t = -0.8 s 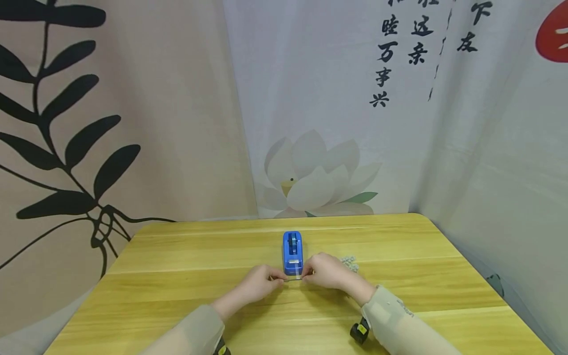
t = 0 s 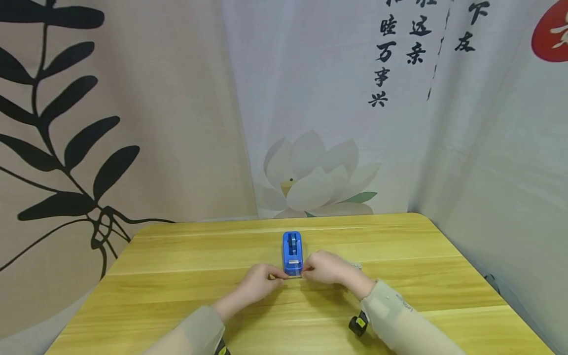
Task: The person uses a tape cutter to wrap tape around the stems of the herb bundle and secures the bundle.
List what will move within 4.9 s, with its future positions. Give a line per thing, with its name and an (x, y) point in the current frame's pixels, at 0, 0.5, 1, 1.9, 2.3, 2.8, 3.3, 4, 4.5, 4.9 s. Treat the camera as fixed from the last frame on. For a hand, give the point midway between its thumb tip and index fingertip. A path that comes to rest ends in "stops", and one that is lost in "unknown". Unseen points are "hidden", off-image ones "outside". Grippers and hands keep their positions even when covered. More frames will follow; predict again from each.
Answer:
left hand: (280, 279) (280, 279) (282, 277) (281, 274) (279, 276) (279, 275) (279, 276) (279, 274) (273, 243) (278, 238)

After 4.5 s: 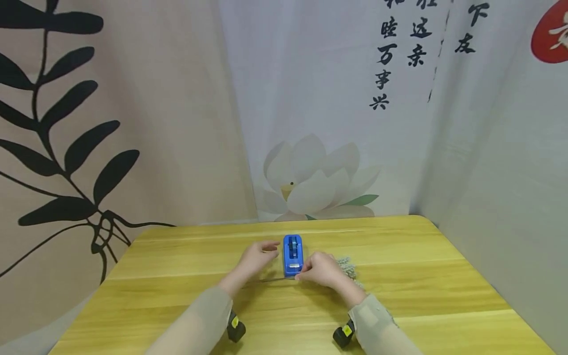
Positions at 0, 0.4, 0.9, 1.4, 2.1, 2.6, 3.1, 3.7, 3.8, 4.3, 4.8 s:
left hand: (274, 247) (279, 242) (282, 244) (282, 244) (282, 244) (282, 244) (282, 244) (282, 244) (282, 244) (278, 248) (280, 275)

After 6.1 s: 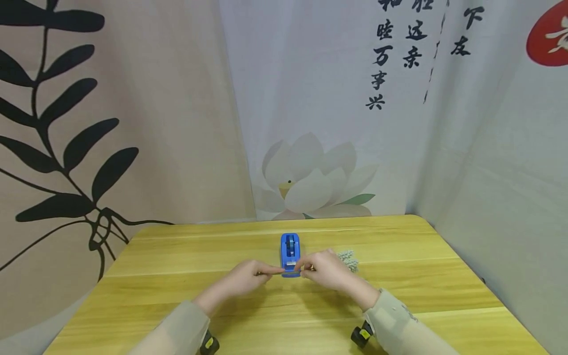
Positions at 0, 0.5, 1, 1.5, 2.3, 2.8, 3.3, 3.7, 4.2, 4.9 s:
dried herb bundle with thin stems: (309, 270) (308, 271) (307, 273) (308, 272) (308, 271) (307, 271) (308, 271) (310, 271) (310, 280) (308, 289)
small strip of clear tape: (296, 270) (295, 272) (296, 273) (295, 272) (295, 271) (295, 271) (295, 272) (298, 273) (302, 281) (300, 290)
left hand: (273, 272) (272, 273) (272, 273) (272, 273) (272, 272) (272, 272) (272, 273) (274, 275) (269, 283) (259, 294)
right hand: (292, 272) (292, 274) (292, 277) (290, 274) (291, 270) (290, 271) (291, 273) (301, 273) (306, 282) (304, 291)

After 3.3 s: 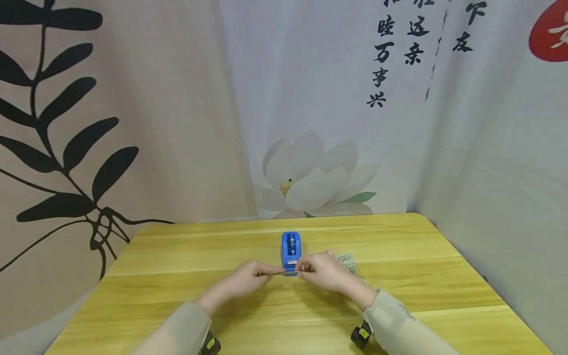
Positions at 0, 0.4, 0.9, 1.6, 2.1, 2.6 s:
dried herb bundle with thin stems: (309, 270) (311, 270) (311, 279) (309, 288) stops
small strip of clear tape: (296, 271) (299, 272) (303, 280) (301, 289) stops
left hand: (273, 272) (275, 274) (270, 282) (260, 293) (261, 295) (262, 297)
right hand: (292, 272) (302, 272) (307, 281) (305, 290) stops

